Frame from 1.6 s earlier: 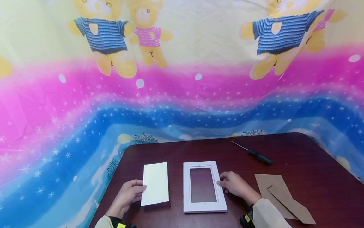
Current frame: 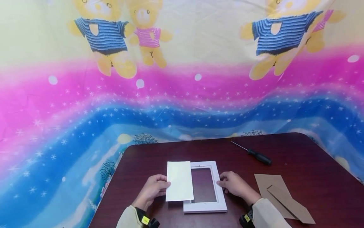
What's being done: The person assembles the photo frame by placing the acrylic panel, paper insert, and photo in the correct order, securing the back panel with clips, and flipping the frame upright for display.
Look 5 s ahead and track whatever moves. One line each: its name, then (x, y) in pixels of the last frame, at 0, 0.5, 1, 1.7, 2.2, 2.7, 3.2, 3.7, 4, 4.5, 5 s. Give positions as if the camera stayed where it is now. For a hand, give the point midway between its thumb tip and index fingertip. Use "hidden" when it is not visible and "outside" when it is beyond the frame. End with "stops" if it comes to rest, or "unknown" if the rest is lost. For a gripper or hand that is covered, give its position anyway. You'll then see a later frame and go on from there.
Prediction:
white photo sheet: (179, 181) (186, 179) (189, 179) (194, 180) (197, 181) (199, 181) (200, 181) (201, 182) stops
left hand: (172, 183) (178, 182) (181, 182) (186, 183) (189, 183) (191, 183) (192, 183) stops

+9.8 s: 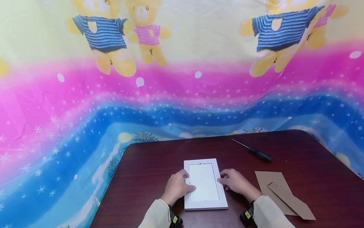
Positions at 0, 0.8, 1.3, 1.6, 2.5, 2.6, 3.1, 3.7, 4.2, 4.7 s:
left hand: (193, 184) (188, 176) stops
right hand: (221, 179) (221, 179) (220, 179) (221, 179) (221, 179) (221, 179) (222, 179) (230, 178) (245, 179) (256, 180)

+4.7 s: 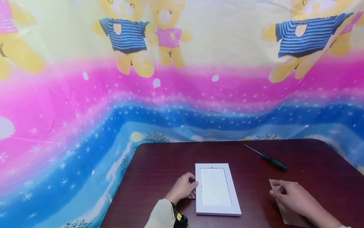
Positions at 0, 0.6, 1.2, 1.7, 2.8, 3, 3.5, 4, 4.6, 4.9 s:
brown back panel with stand: (291, 210) (291, 210) (291, 210) (293, 203) (289, 199) (287, 198) (282, 197) (276, 192) (270, 193) (266, 191)
right hand: (272, 188) (289, 195) (304, 209) (302, 212) (299, 200) (298, 200) (294, 195) (291, 189) (286, 189) (283, 187)

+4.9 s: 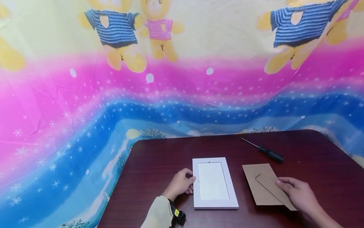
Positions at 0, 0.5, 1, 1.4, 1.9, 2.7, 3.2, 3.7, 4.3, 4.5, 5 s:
brown back panel with stand: (263, 184) (257, 184) (251, 181) (247, 181) (241, 180) (232, 181) (228, 181) (224, 181) (221, 181) (219, 180) (216, 180)
right hand: (279, 179) (273, 178) (266, 178) (261, 178) (257, 180) (247, 181) (243, 181) (239, 181) (235, 181) (233, 180) (230, 180)

